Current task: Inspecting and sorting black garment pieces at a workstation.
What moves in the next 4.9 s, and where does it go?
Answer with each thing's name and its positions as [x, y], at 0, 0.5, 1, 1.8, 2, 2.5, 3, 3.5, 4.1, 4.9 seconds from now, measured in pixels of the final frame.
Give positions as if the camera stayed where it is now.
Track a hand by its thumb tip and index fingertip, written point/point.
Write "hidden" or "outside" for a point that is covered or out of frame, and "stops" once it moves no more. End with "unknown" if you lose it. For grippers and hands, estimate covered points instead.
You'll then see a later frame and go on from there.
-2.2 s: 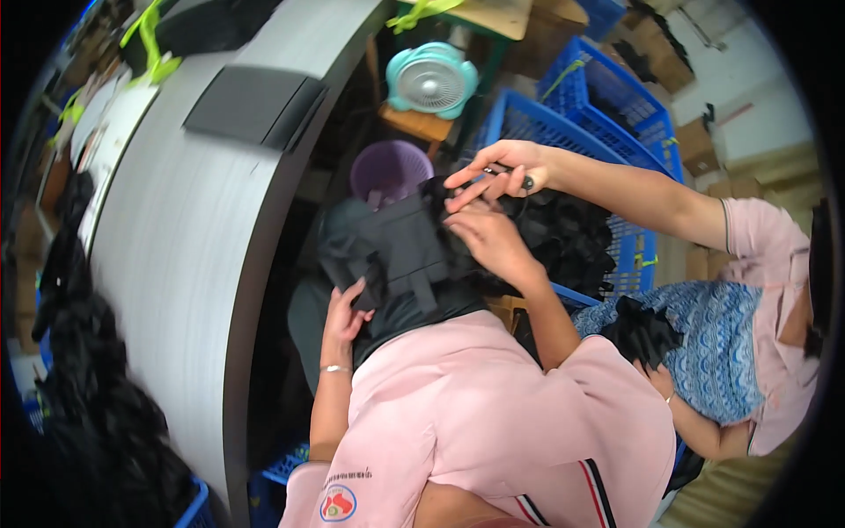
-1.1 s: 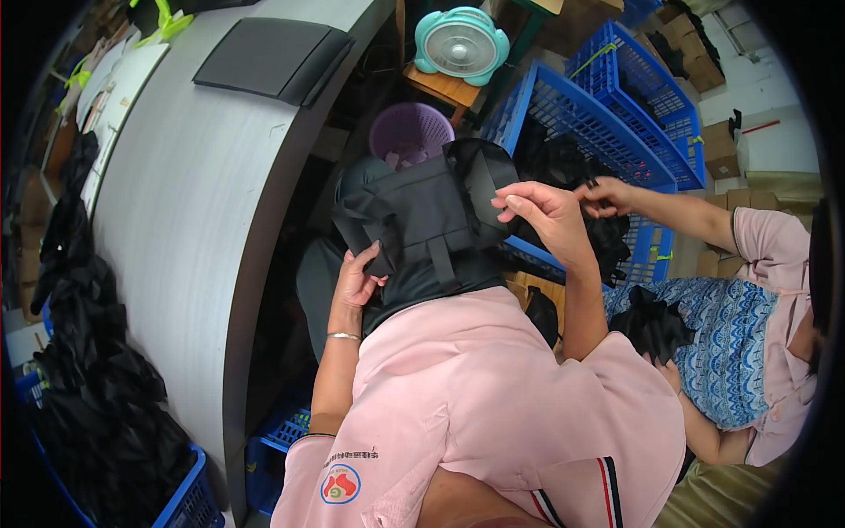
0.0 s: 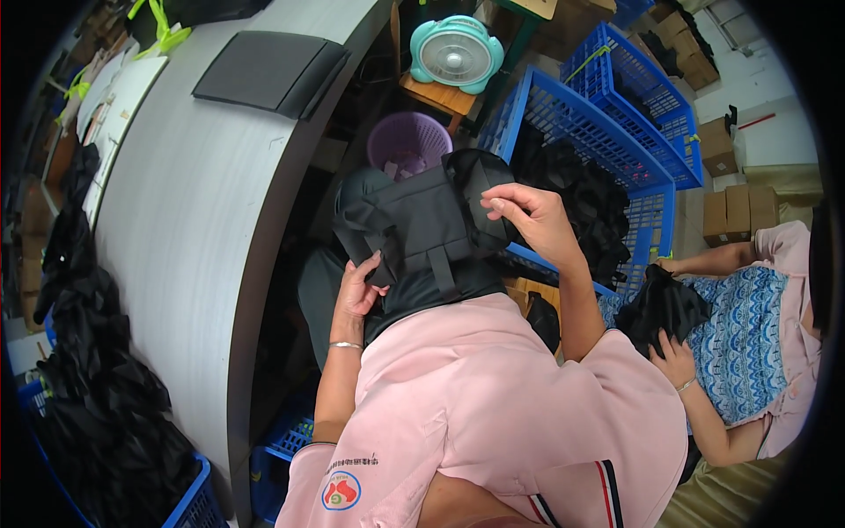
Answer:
black fabric pouch with straps: [420, 220] [419, 220] [421, 220] [417, 220] [416, 219] [413, 215] [334, 189] [327, 180] [383, 173] [415, 199]
left hand: [376, 255]/[377, 251] [379, 253]/[379, 249] [379, 252]/[379, 249] [373, 257]/[375, 250] [373, 258]/[374, 251] [366, 257]/[369, 250] [363, 255]/[381, 237] [375, 230]/[394, 228] [393, 234]/[409, 233] [369, 246]/[365, 238]
right hand: [497, 202]/[487, 197] [481, 218]/[470, 186] [483, 222]/[470, 186] [476, 236]/[464, 199] [487, 216]/[482, 187] [512, 185]/[509, 168] [485, 145]/[473, 114] [375, 234]/[390, 168] [438, 167]/[431, 119] [520, 157]/[469, 150]

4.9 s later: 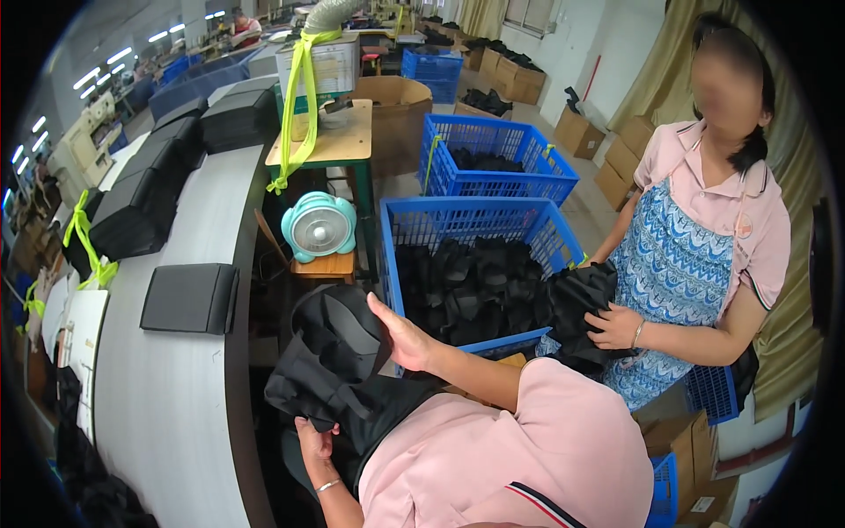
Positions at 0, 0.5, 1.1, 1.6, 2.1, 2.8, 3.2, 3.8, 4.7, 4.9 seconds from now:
black fabric pouch with straps: [330, 359] [346, 371] [347, 371] [365, 379] [410, 278] [453, 286] hidden hidden hidden hidden
black fabric sleeve with loop: hidden hidden hidden hidden hidden hidden hidden hidden [126, 459] [177, 442]
left hand: [322, 409]/[316, 404] [314, 413]/[307, 405] [313, 411]/[307, 403] [340, 431]/[328, 410] [298, 431]/[293, 420] [309, 423]/[308, 415] [355, 429]/[354, 422] [177, 466]/[174, 462] [135, 501]/[133, 493] [193, 479]/[194, 474]
right hand: [372, 293]/[342, 306] [381, 338]/[373, 332] [385, 332]/[388, 332] [413, 350]/[415, 345] [459, 305]/[454, 298] [425, 332]/[426, 325] [330, 423]/[310, 403] [330, 426]/[318, 417] [295, 445]/[278, 431] [293, 453]/[274, 438]

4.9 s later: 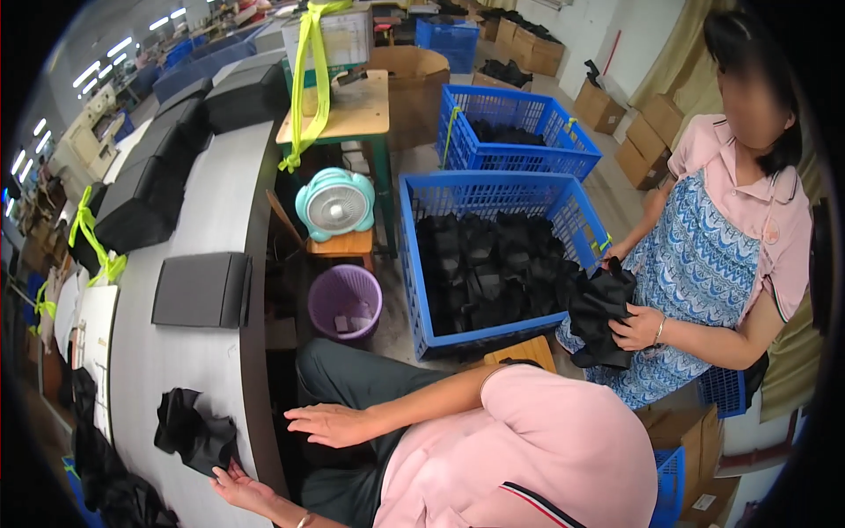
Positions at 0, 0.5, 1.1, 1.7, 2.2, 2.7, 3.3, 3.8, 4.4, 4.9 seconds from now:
black fabric sleeve with loop: [195, 433] [188, 413] [248, 384] [306, 391] [290, 367] [315, 369] [419, 350] [400, 369] [394, 307] [398, 306]
left hand: [212, 469]/[214, 464] [223, 442]/[198, 428] [265, 425]/[260, 410] [275, 399]/[274, 390] [301, 393]/[288, 374] [343, 387]/[339, 361] [411, 387]/[375, 369] [343, 350]/[334, 355] [493, 389]/[487, 376] [466, 379]/[465, 360]
right hand: [312, 438]/[292, 425] [323, 451]/[309, 442] [291, 407]/[279, 386] [318, 355]/[317, 349] [328, 361]/[325, 360] [342, 385]/[326, 380] [308, 313]/[288, 315] [315, 333]/[292, 340] [357, 243]/[325, 248] [366, 246]/[343, 249]

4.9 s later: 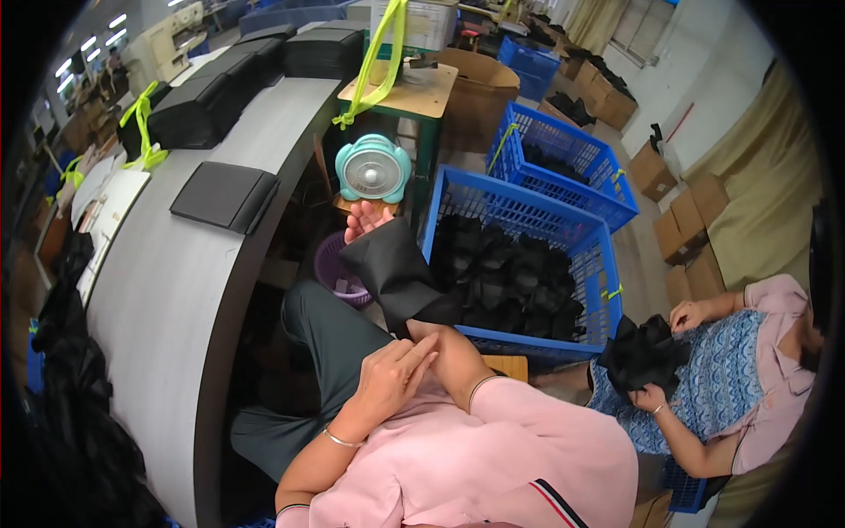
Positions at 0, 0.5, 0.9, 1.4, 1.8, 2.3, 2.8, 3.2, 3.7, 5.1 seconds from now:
black fabric sleeve with loop: [396, 273] [396, 275] [390, 278] [388, 280] [387, 281] [388, 289] [390, 287] [395, 292] [392, 296] [386, 300]
left hand: [431, 358]/[436, 338] [417, 349]/[421, 332] [421, 350]/[427, 336] [419, 348]/[427, 338] [405, 337]/[394, 317] [372, 321]/[371, 316] [394, 331]/[383, 307] [394, 327]/[385, 310] [408, 340]/[383, 311] [384, 325]/[385, 313]

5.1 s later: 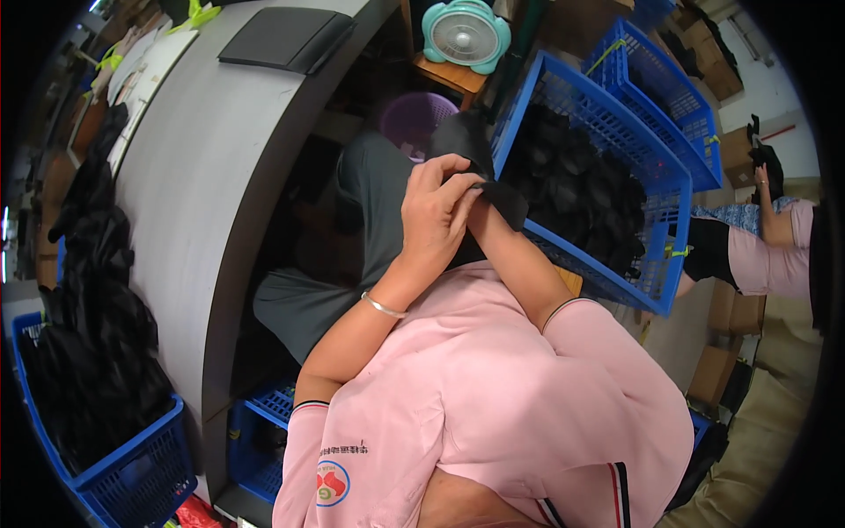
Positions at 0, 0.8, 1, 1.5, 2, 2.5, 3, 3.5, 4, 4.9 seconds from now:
black fabric sleeve with loop: [473, 165] [372, 151] [370, 183] [370, 243] [427, 226] [390, 224] [350, 195] [323, 190] [331, 248] [311, 282]
left hand: [472, 190]/[476, 176] [309, 105]/[327, 109] [339, 121]/[344, 127] [318, 192]/[325, 201] [413, 235]/[424, 211] [325, 275]/[302, 274] [339, 182]/[327, 192] [314, 120]/[298, 96] [357, 189]/[334, 158] [336, 249]/[312, 199]
right hand: [422, 132]/[420, 122] [440, 194]/[427, 185] [411, 158]/[420, 111] [384, 215]/[375, 226] [329, 201]/[340, 207] [299, 263]/[315, 273] [352, 186]/[356, 202] [417, 151]/[411, 148] [379, 209]/[380, 214] [332, 290]/[310, 282]

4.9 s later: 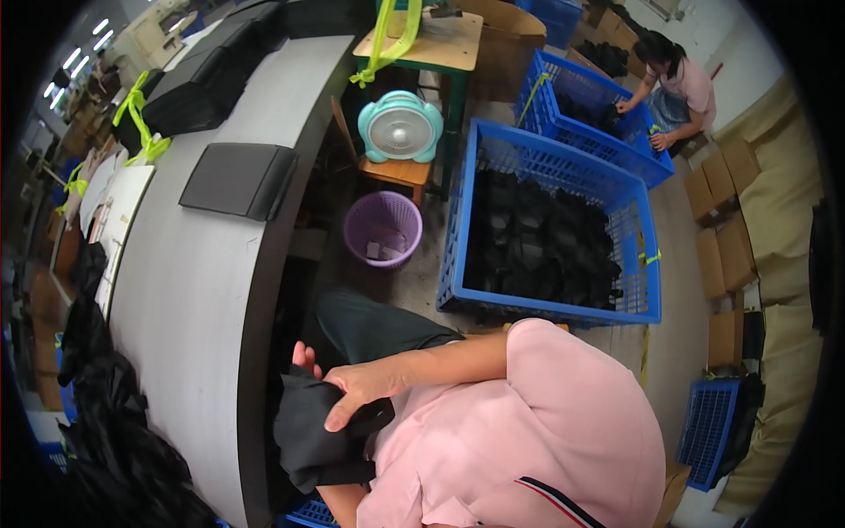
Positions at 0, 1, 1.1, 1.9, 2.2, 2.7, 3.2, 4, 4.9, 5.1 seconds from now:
black fabric sleeve with loop: [319, 429] [254, 439] [280, 423] [269, 409] [267, 403] [224, 376] [211, 373] [222, 404] [207, 327] [220, 345]
left hand: [331, 399]/[298, 358] [212, 440]/[219, 427] [202, 437]/[208, 428] [208, 427]/[216, 417] [200, 443]/[204, 425] [216, 427]/[203, 422] [216, 443]/[196, 433] [202, 434]/[198, 421] [224, 361]/[212, 356] [254, 384]/[241, 363]
right hand: [339, 433]/[318, 426] [352, 362]/[344, 346] [344, 305]/[338, 295] [327, 366]/[300, 381] [276, 335]/[273, 342] [211, 260]/[210, 246] [223, 307]/[200, 281] [236, 339]/[227, 344] [236, 318]/[235, 312] [241, 304]/[240, 303]

